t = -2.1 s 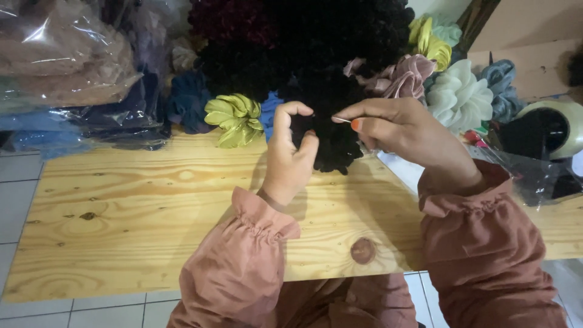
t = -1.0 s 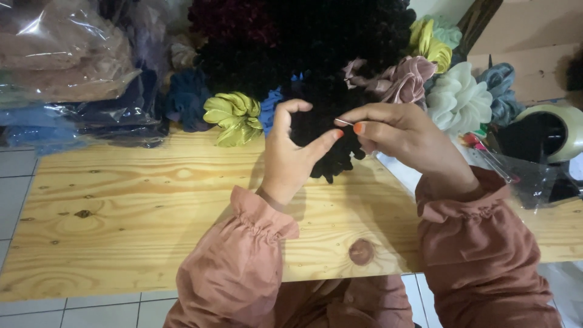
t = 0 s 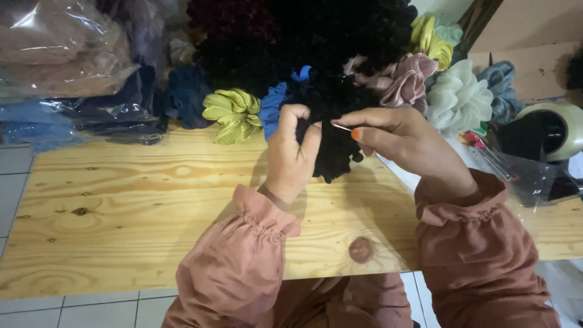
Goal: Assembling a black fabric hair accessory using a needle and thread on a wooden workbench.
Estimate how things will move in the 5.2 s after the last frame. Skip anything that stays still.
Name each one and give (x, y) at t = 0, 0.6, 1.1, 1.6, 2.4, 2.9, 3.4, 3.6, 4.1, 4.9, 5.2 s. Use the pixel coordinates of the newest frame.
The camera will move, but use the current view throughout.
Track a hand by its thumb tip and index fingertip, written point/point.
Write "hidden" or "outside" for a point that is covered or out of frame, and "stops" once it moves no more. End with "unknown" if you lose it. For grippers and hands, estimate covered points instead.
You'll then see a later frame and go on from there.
thin metal needle: (343, 128) (347, 125) (346, 122) (349, 114) (347, 121) (349, 122) (360, 112) (348, 125) (360, 118) (348, 118) (349, 120)
left hand: (315, 122)/(308, 115) (312, 123)/(307, 113) (311, 124)/(312, 112) (324, 133)/(316, 121) (326, 139)/(333, 133) (320, 134)/(330, 129) (323, 122)/(316, 131) (329, 126)/(312, 119) (327, 130)/(330, 130) (326, 137)/(337, 136) (327, 140)/(337, 141)
right hand: (357, 132)/(334, 118) (362, 129)/(340, 116) (362, 128)/(341, 113) (365, 122)/(346, 108) (360, 126)/(339, 115) (365, 130)/(342, 113) (374, 121)/(353, 97) (362, 130)/(341, 106) (372, 123)/(347, 112) (362, 122)/(342, 112) (363, 124)/(345, 114)

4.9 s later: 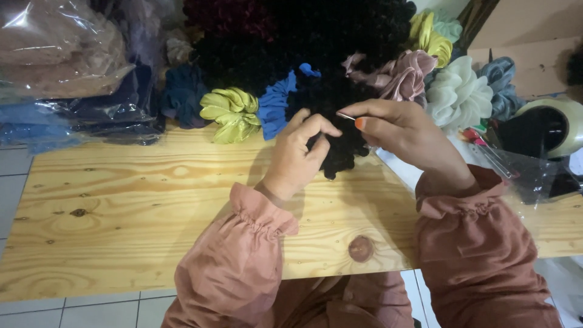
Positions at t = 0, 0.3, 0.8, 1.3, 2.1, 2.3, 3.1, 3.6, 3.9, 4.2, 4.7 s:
thin metal needle: (347, 117) (348, 118) (350, 114) (351, 116) (346, 123) (347, 121) (353, 113) (352, 122) (345, 117) (336, 136) (345, 126)
left hand: (325, 136)/(336, 135) (326, 139)/(335, 140) (322, 136)/(326, 134) (322, 129)/(306, 123) (316, 124)/(314, 131) (323, 128)/(306, 133) (319, 127)/(305, 117) (325, 124)/(311, 90) (327, 130)/(307, 101) (321, 109)/(306, 80) (322, 131)/(310, 88)
right hand: (361, 121)/(340, 110) (362, 123)/(343, 113) (361, 120)/(342, 112) (365, 121)/(343, 111) (360, 127)/(340, 117) (364, 125)/(342, 117) (367, 119)/(348, 94) (364, 127)/(344, 110) (360, 123)/(340, 105) (352, 142)/(333, 127) (360, 127)/(338, 124)

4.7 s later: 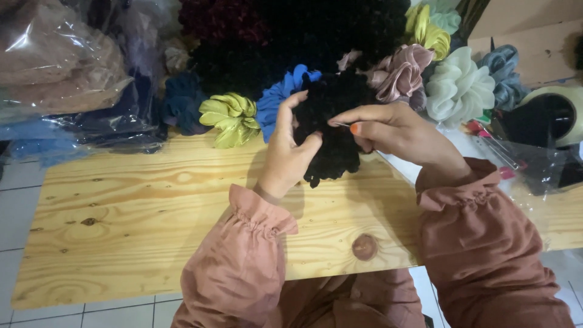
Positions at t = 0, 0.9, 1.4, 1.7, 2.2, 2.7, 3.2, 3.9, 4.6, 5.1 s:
thin metal needle: (342, 125) (340, 125) (340, 123) (344, 120) (348, 114) (345, 120) (350, 111) (350, 116) (346, 125) (352, 115)
left hand: (319, 131)/(306, 90) (316, 117)/(301, 91) (311, 117)/(300, 92) (306, 115)/(291, 89) (313, 136)/(317, 120) (329, 135)/(322, 128) (326, 140)/(333, 106) (318, 133)/(321, 90) (320, 122)/(305, 109) (316, 133)/(325, 125)
right hand: (356, 126)/(334, 124) (354, 128)/(331, 120) (356, 126)/(333, 116) (359, 125)/(339, 117) (362, 120)/(341, 107) (359, 124)/(337, 113) (363, 116)/(343, 105) (362, 122)/(342, 111) (358, 129)/(339, 112) (365, 120)/(341, 106)

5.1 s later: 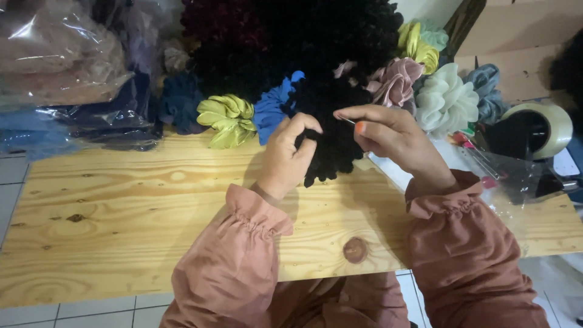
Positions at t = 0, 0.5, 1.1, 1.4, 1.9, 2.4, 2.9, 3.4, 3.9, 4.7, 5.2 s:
thin metal needle: (348, 120) (340, 126) (342, 122) (340, 123) (341, 127) (339, 126) (340, 126) (344, 120) (333, 138) (333, 146) (343, 127)
left hand: (312, 137)/(321, 129) (328, 138)/(314, 138) (311, 126)/(303, 123) (315, 129)/(309, 114) (316, 123)/(305, 119) (307, 124)/(301, 123) (302, 120)/(297, 117) (302, 125)/(297, 103) (311, 121)/(290, 94) (308, 126)/(296, 106) (315, 131)/(300, 102)
right hand: (360, 125)/(338, 111) (352, 130)/(335, 121) (355, 125)/(337, 117) (353, 129)/(331, 116) (353, 132)/(331, 120) (353, 130)/(334, 125) (352, 129)/(333, 121) (357, 127)/(340, 107) (345, 141)/(329, 124) (344, 150)/(326, 127) (356, 135)/(337, 120)

